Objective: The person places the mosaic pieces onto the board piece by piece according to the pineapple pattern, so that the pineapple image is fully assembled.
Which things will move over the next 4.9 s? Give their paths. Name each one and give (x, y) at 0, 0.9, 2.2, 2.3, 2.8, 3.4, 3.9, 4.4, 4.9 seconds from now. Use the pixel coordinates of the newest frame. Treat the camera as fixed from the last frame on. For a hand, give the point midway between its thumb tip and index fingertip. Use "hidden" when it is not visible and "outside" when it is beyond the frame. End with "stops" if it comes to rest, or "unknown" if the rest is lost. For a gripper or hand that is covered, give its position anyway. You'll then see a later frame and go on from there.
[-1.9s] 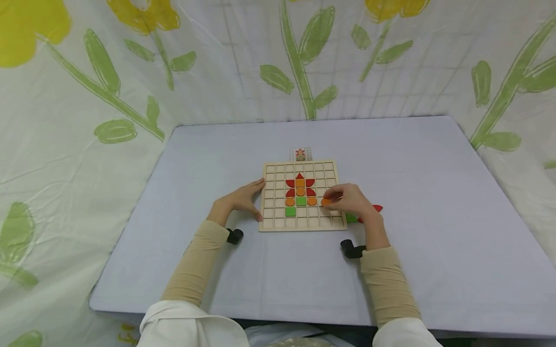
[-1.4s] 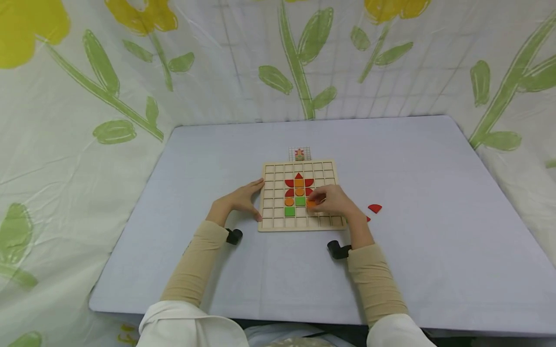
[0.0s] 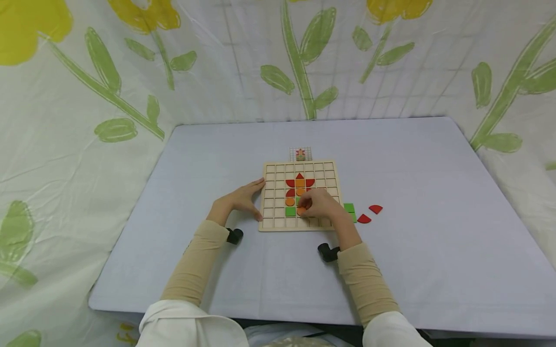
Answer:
green square mosaic piece: (349, 208) (348, 208) (339, 201) (334, 202) (318, 207) (312, 211) stops
right hand: (295, 212) (342, 207) (334, 203) (330, 204) (313, 209) (307, 211) (322, 206) (367, 203) (365, 207)

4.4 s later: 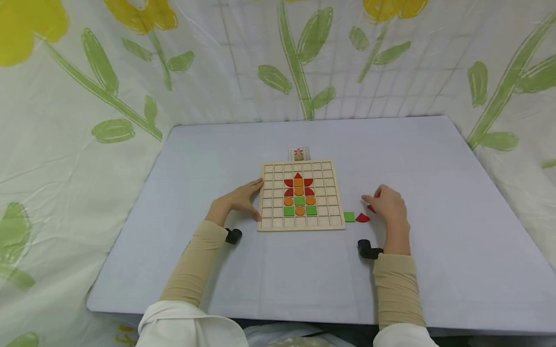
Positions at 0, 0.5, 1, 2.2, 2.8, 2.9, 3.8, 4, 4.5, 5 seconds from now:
red quarter-circle mosaic piece: (372, 208) (371, 198) (342, 197) (351, 201) (343, 193) (341, 192) (302, 213) (297, 217) (291, 221) (290, 222)
right hand: (365, 201) (363, 206) (337, 201) (346, 203) (338, 191) (336, 192) (298, 216) (293, 220) (288, 224) (289, 223)

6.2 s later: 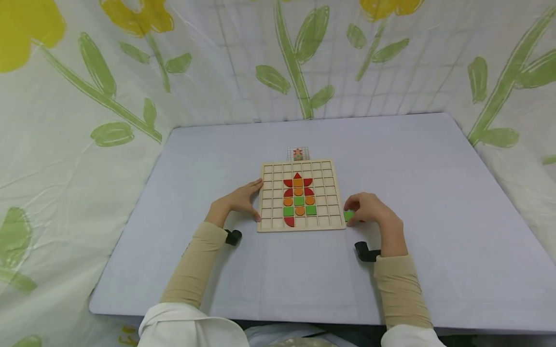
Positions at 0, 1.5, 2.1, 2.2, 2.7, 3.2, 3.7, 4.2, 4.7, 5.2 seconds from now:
green square mosaic piece: (349, 216) (303, 219) (300, 222) stops
red quarter-circle mosaic piece: (363, 217) (363, 217) (363, 217) (363, 217) (363, 217) (363, 217) (357, 213) (331, 210) (313, 218) hidden
right hand: (344, 217) (296, 222) (294, 224) (294, 224) (315, 214) (364, 221) (355, 217) (328, 214) (311, 220) unknown

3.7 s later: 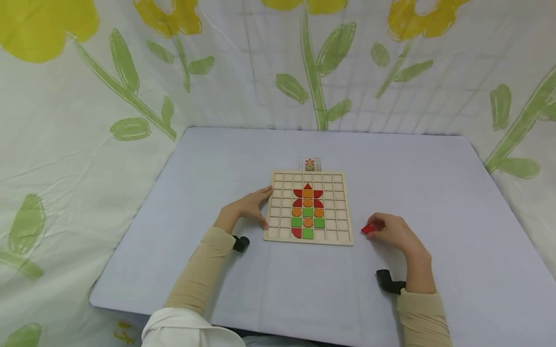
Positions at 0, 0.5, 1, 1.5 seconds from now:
red quarter-circle mosaic piece: (368, 229) (343, 224) (324, 231) hidden
right hand: (364, 233) (338, 227) (320, 232) unknown

